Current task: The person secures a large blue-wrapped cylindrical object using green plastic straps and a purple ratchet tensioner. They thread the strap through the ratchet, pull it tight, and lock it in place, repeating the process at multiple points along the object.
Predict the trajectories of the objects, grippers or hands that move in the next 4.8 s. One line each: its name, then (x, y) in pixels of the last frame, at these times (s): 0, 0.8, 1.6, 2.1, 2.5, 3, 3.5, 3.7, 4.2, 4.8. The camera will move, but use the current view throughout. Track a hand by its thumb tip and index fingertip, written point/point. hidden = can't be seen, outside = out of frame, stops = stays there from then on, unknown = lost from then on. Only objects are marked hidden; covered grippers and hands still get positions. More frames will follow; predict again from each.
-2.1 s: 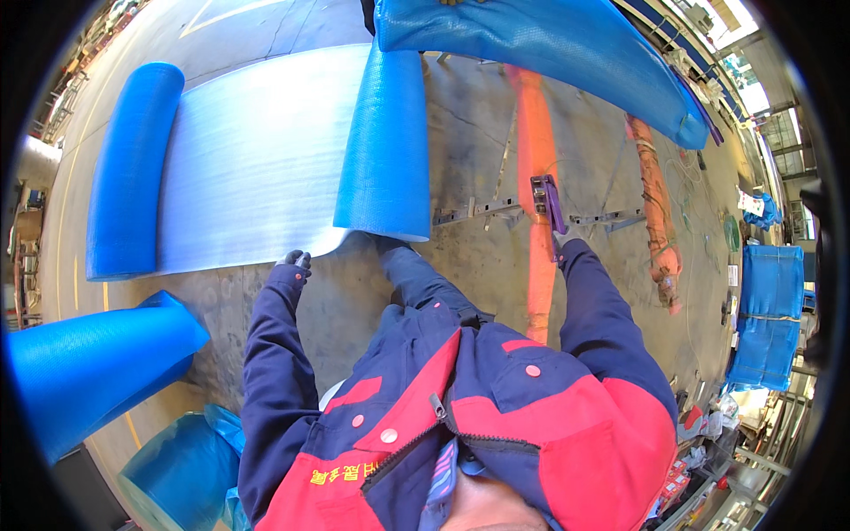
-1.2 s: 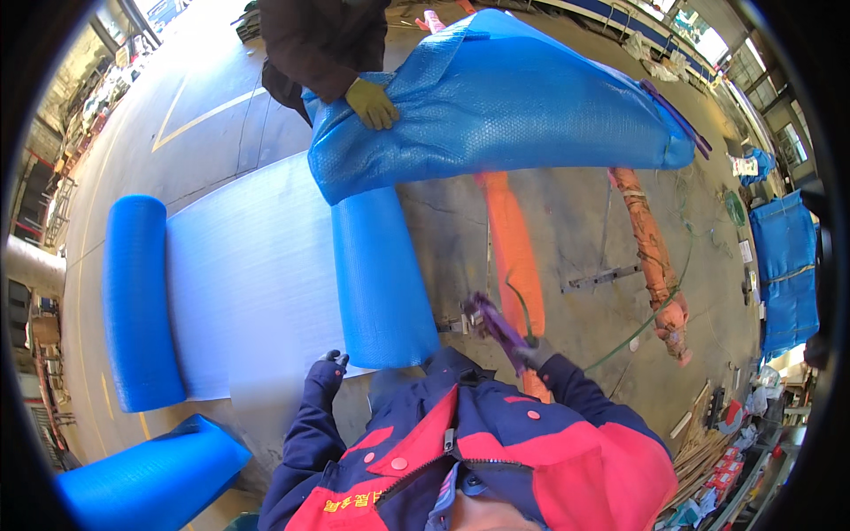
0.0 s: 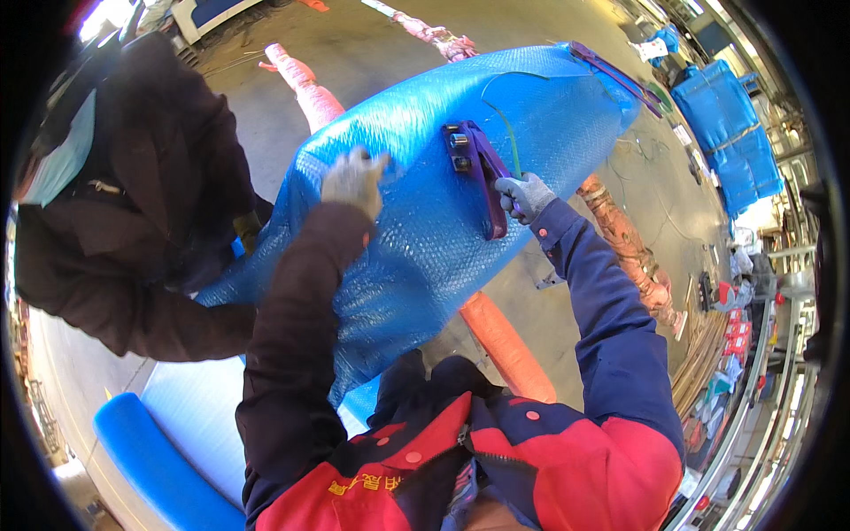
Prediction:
purple ratchet tensioner: (477, 162) (446, 149) stops
green plastic strap: (513, 143) (473, 121) (480, 395) (404, 377) (279, 368) (165, 303) (261, 282) (277, 271) (252, 267) (259, 261)
left hand: (367, 181)/(385, 162) (378, 205)/(387, 191) (459, 440)/(451, 410) (363, 392)/(350, 373) (143, 496)/(140, 487) (204, 388)/(206, 381) (257, 350)/(258, 348) (300, 373)/(303, 371) (386, 335)/(393, 331) (392, 373)/(399, 370)
right hand: (497, 183)/(499, 190) (470, 165)/(477, 172) (515, 369)/(515, 363) (457, 386)/(436, 371) (507, 286)/(494, 278) (363, 368)/(338, 367) (255, 348)/(251, 347) (268, 337)/(270, 332) (254, 288)/(249, 261) (275, 254)/(270, 244)

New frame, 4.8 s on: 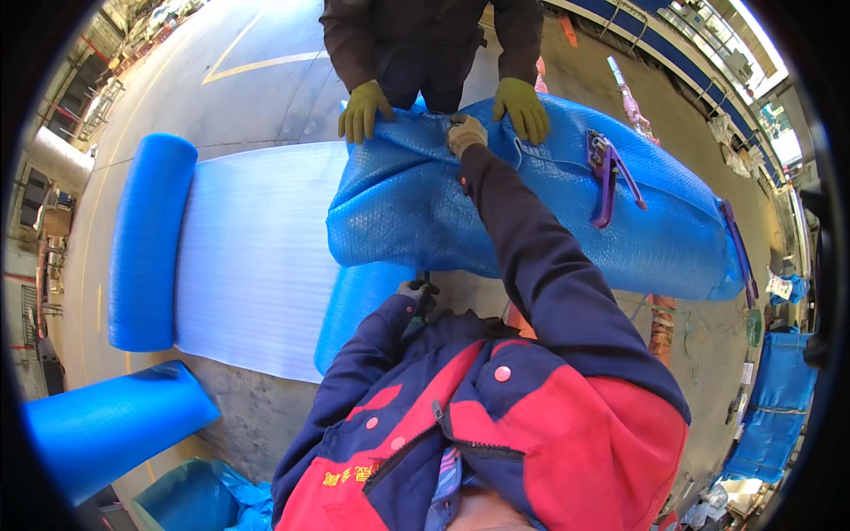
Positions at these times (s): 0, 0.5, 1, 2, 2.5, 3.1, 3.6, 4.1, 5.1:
purple ratchet tensioner: (606, 165) (606, 165) (606, 165) (606, 165) (606, 165) (598, 167) (467, 229) (454, 231) (443, 229)
green plastic strap: (436, 119) (447, 169) (435, 191) (440, 194) (456, 196) (502, 196) (519, 202) stops
left hand: (431, 286)/(436, 290) (438, 282)/(441, 287) (430, 261)/(438, 263) (416, 258)/(419, 257) (411, 226)/(407, 215) (423, 218)/(417, 197) (418, 213)/(416, 194) (418, 194)/(419, 183) (429, 191)/(429, 183)
right hand: (449, 126)/(450, 120) (462, 222)/(462, 212) (440, 279)/(442, 268) (467, 268)/(471, 272) (596, 188)/(602, 174) (598, 168)/(595, 179) (481, 276)/(494, 243) (461, 274)/(475, 245) (446, 272)/(470, 244)

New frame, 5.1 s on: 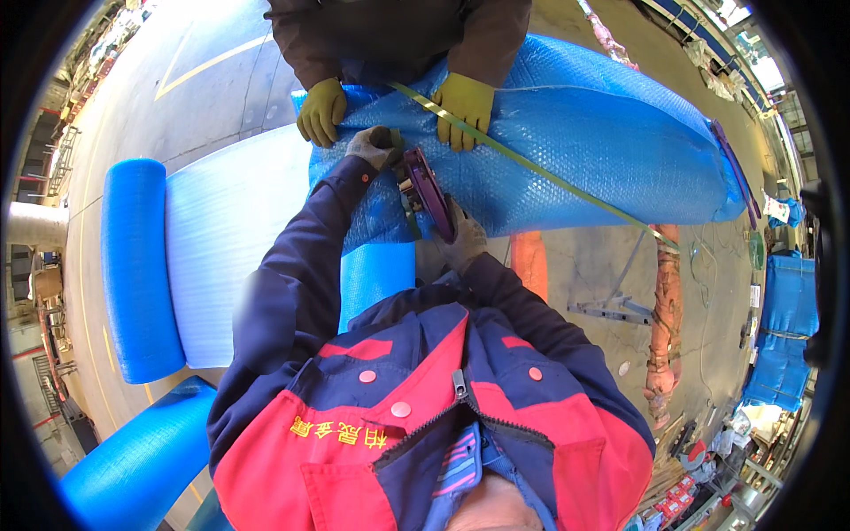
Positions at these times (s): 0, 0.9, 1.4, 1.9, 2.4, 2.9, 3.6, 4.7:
purple ratchet tensioner: (422, 186) (424, 186) (420, 188) (426, 195) (424, 197) (423, 202) (425, 196) (438, 206)
green plastic strap: (498, 147) (497, 148) (493, 147) (491, 148) (482, 145) (407, 196) (394, 174) (393, 136)
left hand: (400, 148)/(398, 140) (403, 142)/(399, 136) (396, 140)/(394, 133) (416, 139)/(412, 130) (416, 135)/(414, 130) (409, 135)/(405, 132) (389, 124)/(398, 120) (413, 148)/(386, 132)
right hand: (434, 232)/(454, 196) (423, 232)/(450, 196) (424, 233)/(448, 195) (414, 241)/(446, 208) (491, 165)/(508, 141) (411, 276)/(398, 280) (407, 251)/(403, 249) (465, 276)/(466, 263)

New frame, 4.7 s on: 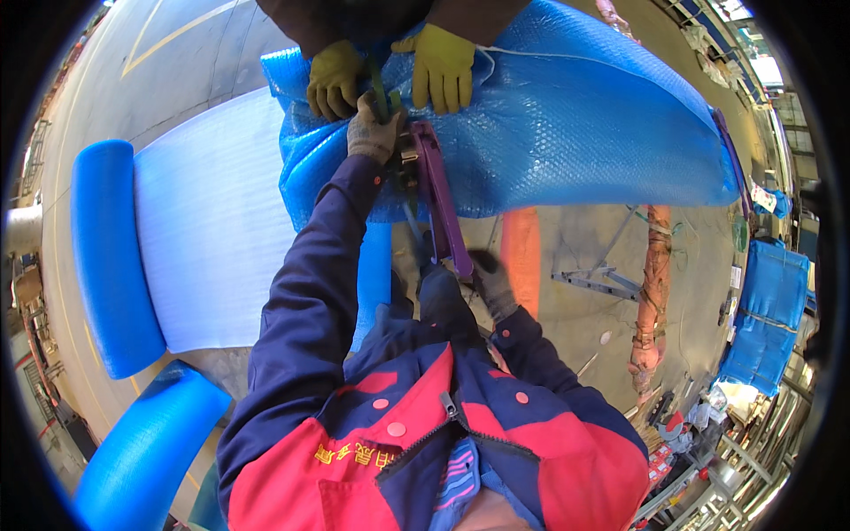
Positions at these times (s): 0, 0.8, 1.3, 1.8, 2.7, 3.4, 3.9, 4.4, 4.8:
purple ratchet tensioner: (428, 177) (415, 171) (419, 185) (421, 189) (418, 192) (416, 189) (419, 189) (414, 189) (413, 178)
green plastic strap: (380, 100) (363, 102) (375, 118) (374, 125) (377, 132) (382, 130) (382, 121) (381, 126) (377, 127)
left hand: (402, 113)/(371, 95) (360, 128)/(354, 117) (381, 158)/(372, 139) (380, 175)/(369, 156) (393, 192)/(373, 162) (399, 190)/(388, 169) (403, 192)/(382, 169) (419, 237)/(389, 203) (429, 244)/(384, 219)
right hand: (459, 256)/(459, 240) (400, 178)/(404, 160) (414, 190)/(413, 176) (422, 195)/(419, 183) (423, 175)/(418, 165) (409, 173)/(410, 165) (401, 182)/(404, 165) (402, 173)/(398, 166) (395, 162)/(394, 154)

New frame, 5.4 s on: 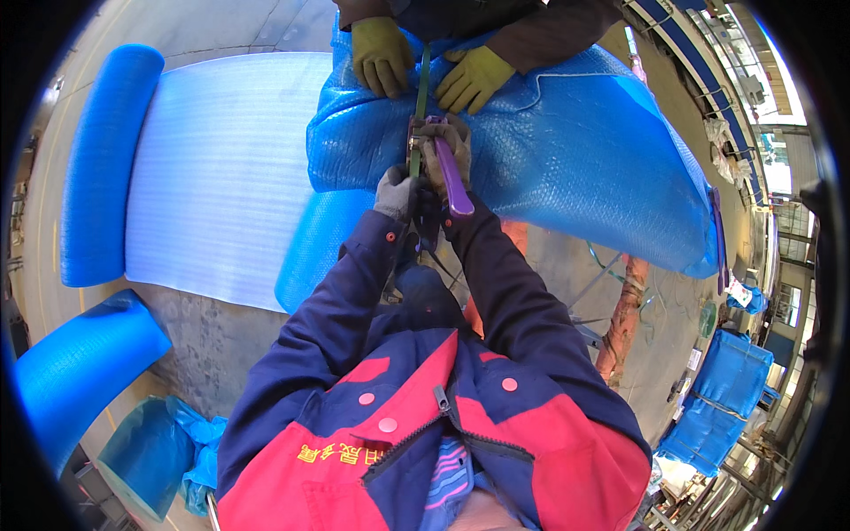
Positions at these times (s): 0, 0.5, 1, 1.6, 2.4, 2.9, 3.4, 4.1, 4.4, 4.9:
purple ratchet tensioner: (436, 159) (433, 161) (429, 155) (428, 153) (430, 145) (417, 151) (417, 166) (423, 141) (421, 154) (422, 147)
green plastic strap: (422, 96) (416, 100) (416, 93) (422, 97) (408, 106) (384, 105) (374, 189) (395, 114) (388, 178) (456, 248)
left hand: (419, 177)/(421, 173) (433, 205)/(407, 190) (429, 202)/(408, 183) (436, 207)/(418, 185) (429, 207)/(412, 190) (417, 200)/(403, 183) (414, 198)/(400, 184) (422, 195)/(410, 185) stops
right hand: (422, 144)/(426, 135) (419, 138)/(422, 133) (424, 130)/(438, 126) (411, 181)/(425, 177) (422, 185)/(437, 174) (413, 234)/(423, 219) (405, 117)/(419, 103) (403, 193)/(418, 179) (400, 104)/(419, 95) (414, 218)/(421, 203)

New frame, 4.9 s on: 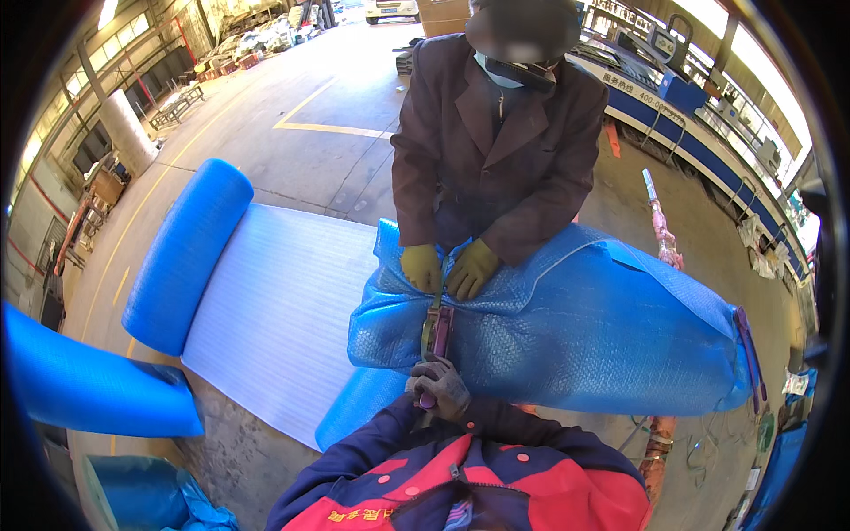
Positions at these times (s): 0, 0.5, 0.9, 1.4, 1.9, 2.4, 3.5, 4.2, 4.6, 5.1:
purple ratchet tensioner: (437, 339) (430, 336) (416, 342) (415, 341) (409, 340) (389, 329) (437, 346) stops
green plastic strap: (436, 303) (436, 303) (436, 303) (436, 303) (436, 303) (436, 303) (436, 303) (448, 292) (444, 290) (438, 285)
small metal strap seal: hidden hidden hidden hidden outside hidden (427, 280) (444, 307) (441, 304) (434, 304)
left hand: (435, 373)/(430, 363) (418, 381)/(415, 369) (418, 360)/(417, 344) (472, 351)/(468, 332) (441, 374)/(433, 359) (401, 375)/(393, 361) (421, 279)/(425, 277) (439, 294)/(439, 297) (435, 294)/(434, 295) (427, 297)/(425, 293)
right hand: (415, 396)/(420, 386) (406, 398)/(408, 378) (457, 459)/(468, 448) outside outside (618, 518)/(619, 518) (428, 292)/(430, 285) (451, 301)/(444, 299) (448, 293)/(443, 294) (444, 295)/(438, 292)

